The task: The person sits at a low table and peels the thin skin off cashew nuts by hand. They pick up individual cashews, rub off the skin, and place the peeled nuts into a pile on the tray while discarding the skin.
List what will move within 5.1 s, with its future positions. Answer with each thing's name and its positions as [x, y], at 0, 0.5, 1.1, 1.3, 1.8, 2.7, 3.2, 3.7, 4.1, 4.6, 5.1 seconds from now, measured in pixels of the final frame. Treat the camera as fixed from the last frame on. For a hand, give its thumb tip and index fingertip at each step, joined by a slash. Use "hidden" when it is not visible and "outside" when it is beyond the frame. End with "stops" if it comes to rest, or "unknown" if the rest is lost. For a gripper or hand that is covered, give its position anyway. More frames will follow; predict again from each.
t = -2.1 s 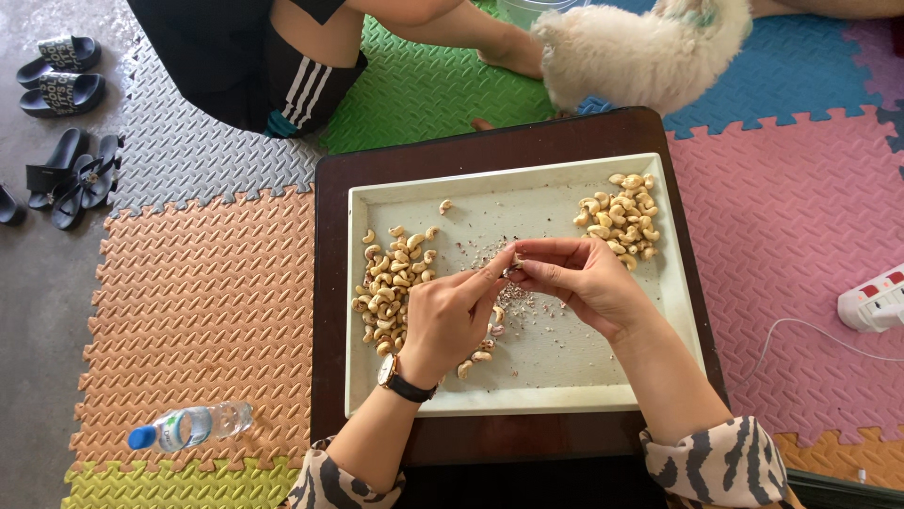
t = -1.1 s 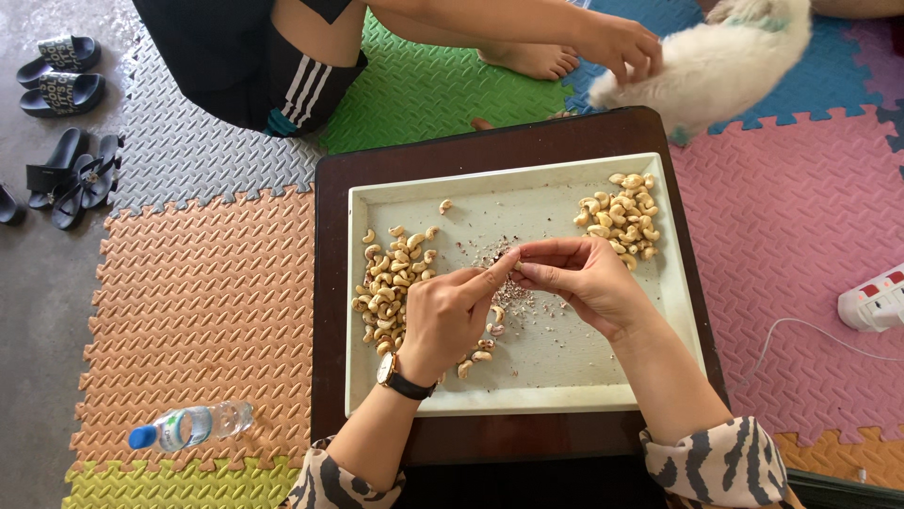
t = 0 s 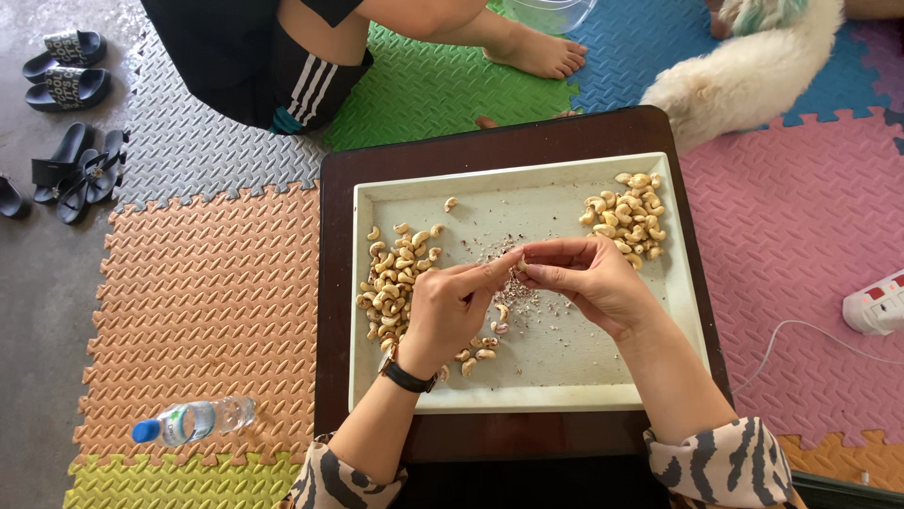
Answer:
left hand: [495, 275]/[520, 252] [498, 277]/[523, 255] [501, 278]/[522, 255] [499, 274]/[520, 252] [496, 270]/[502, 258] [503, 277]/[522, 244] [497, 275]/[523, 250] stops

